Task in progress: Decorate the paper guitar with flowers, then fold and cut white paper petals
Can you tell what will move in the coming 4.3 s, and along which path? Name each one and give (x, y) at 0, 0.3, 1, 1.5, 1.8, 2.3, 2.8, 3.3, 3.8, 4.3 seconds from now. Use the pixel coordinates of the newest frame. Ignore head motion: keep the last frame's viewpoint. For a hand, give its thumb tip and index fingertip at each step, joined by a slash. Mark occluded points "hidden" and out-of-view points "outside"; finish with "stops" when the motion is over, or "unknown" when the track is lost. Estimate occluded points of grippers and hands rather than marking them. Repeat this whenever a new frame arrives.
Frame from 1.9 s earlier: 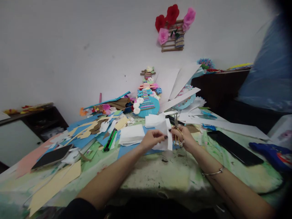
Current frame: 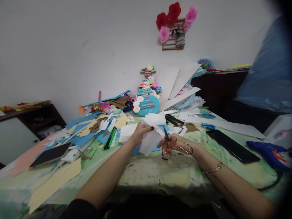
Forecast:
white tissue sheet: (151, 137) (152, 139) (152, 141) (153, 142) (152, 143) (154, 143) (153, 142) stops
left hand: (154, 128)/(152, 126) (156, 131)/(150, 129) (157, 135)/(151, 129) (159, 137)/(153, 130) (159, 137)/(152, 130) (158, 138)/(150, 131) (158, 136)/(150, 131) (160, 139)/(152, 132) (156, 131)/(151, 127) (156, 132)/(151, 127)
right hand: (170, 142)/(161, 149) (170, 141)/(157, 148) (172, 141)/(158, 148) (172, 141)/(158, 148) (172, 144)/(159, 147) (175, 140)/(159, 150) (171, 140)/(167, 153) (175, 135)/(165, 153) (175, 136)/(164, 152) (167, 142)/(168, 153)

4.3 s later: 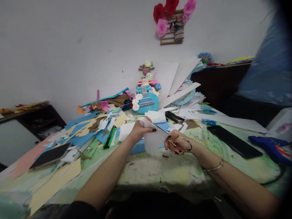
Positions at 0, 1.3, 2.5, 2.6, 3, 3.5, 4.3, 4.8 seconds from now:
left hand: (155, 130)/(150, 125) (149, 127)/(148, 120) (156, 132)/(155, 125) (156, 133)/(155, 126) (156, 133)/(156, 126) (142, 123)/(153, 127) (151, 133)/(154, 133) (154, 136)/(157, 135)
right hand: (168, 139)/(168, 151) (173, 140)/(160, 127) (169, 142)/(159, 127) (169, 142)/(159, 127) (172, 139)/(157, 129) (166, 142)/(159, 128) (166, 146)/(159, 129) (167, 146)/(156, 130)

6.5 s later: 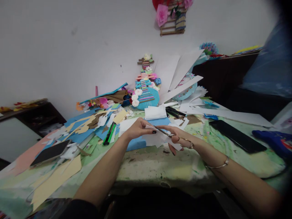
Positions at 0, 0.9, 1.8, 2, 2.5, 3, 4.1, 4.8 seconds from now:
gold-handled scissors: (169, 136) (169, 137) (168, 136) (169, 137) (168, 137) (167, 138) (168, 136) (176, 122)
white tissue sheet: (154, 137) (152, 138) (152, 141) (152, 141) (151, 141) (151, 142) (152, 142) (151, 133)
white tissue offcut strip: (168, 144) (173, 144) (176, 147) (176, 147) (179, 149) (178, 148) (170, 153) (170, 127)
left hand: (156, 132)/(157, 132) (155, 132)/(153, 131) (160, 137)/(160, 135) (160, 136)/(161, 134) (159, 136)/(159, 136) (160, 138)/(156, 139) (160, 137)/(160, 137) (155, 124)/(153, 124)
right hand: (168, 138)/(156, 127) (166, 137)/(156, 129) (171, 138)/(156, 128) (170, 137)/(155, 128) (172, 141)/(155, 131) (166, 143)/(155, 129) (166, 147)/(156, 126) (168, 125)/(165, 116)

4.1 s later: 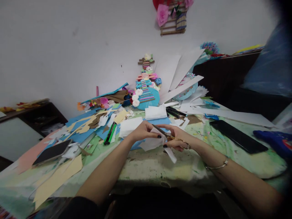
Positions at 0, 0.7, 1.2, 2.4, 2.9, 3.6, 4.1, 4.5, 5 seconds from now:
gold-handled scissors: (168, 136) (177, 122) (180, 119) hidden hidden (175, 121) (173, 127) (175, 125) (174, 119)
white tissue sheet: (152, 142) (152, 133) (156, 130) (129, 120) stops
white tissue sheet: (156, 113) (156, 113) (156, 113) (156, 113) (156, 113) (156, 113) (156, 113) (156, 111) (148, 106)
white tissue offcut strip: (170, 153) (172, 127) (176, 130) hidden hidden (167, 129) (167, 132) (168, 131) (167, 127)
left hand: (161, 137)/(160, 136) (155, 124)/(154, 124) (162, 124)/(158, 123) (141, 116)/(142, 114) (140, 130)/(142, 121) (137, 129)/(140, 124) (151, 117)/(154, 114) (160, 116)/(160, 115) (149, 98)/(148, 100)
right hand: (166, 147)/(156, 126) (169, 125)/(165, 116) (173, 122)/(171, 117) unknown

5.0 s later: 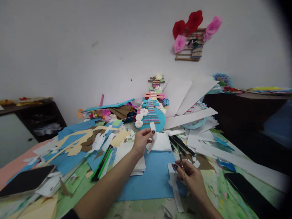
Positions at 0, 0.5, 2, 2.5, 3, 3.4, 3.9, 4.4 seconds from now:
gold-handled scissors: (183, 168) (167, 155) (159, 172) (161, 171) (162, 170) (161, 170) (160, 168) (161, 168)
white tissue sheet: (152, 137) (155, 150) hidden (141, 168) (140, 173) (140, 171) (146, 168) (146, 166)
white tissue offcut strip: (175, 186) (176, 202) stops
left hand: (156, 132)/(154, 131) (156, 148)/(152, 146) unknown
right hand: (175, 165)/(175, 164) (157, 152)/(159, 151) (163, 171)/(152, 181) (163, 169)/(151, 180) (166, 166)/(152, 178) (163, 167)/(151, 179) (163, 171)/(153, 176) (164, 169)/(153, 178)

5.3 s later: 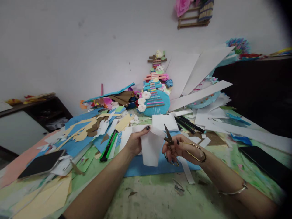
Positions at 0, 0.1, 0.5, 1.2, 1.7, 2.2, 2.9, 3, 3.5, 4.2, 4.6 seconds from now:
gold-handled scissors: (171, 142) (171, 143) (170, 143) (169, 143) (168, 144) (168, 143) (171, 141) (171, 141) (169, 145) (174, 148) (176, 150)
white tissue sheet: (151, 145) (151, 145) (151, 147) (150, 146) (151, 147) (152, 148) (149, 145) (149, 144) (149, 146) (151, 153) (152, 152)
left hand: (150, 127)/(151, 128) (150, 128)/(151, 128) (152, 132)/(149, 131) (154, 135)/(152, 130) (157, 137)/(155, 134) (156, 139)/(154, 131) (153, 133)/(150, 128) (151, 130)/(149, 128) (150, 128)/(149, 128) (156, 144)/(155, 136) (154, 144)/(154, 138)
right hand: (174, 141)/(164, 153) (176, 140)/(165, 154) (173, 140)/(164, 154) (172, 144)/(163, 155) (170, 144)/(162, 154) (169, 144)/(166, 156) (173, 140)/(168, 153) (174, 140)/(169, 155) (175, 143)/(162, 157) (183, 144)/(160, 144) (188, 145)/(165, 149)

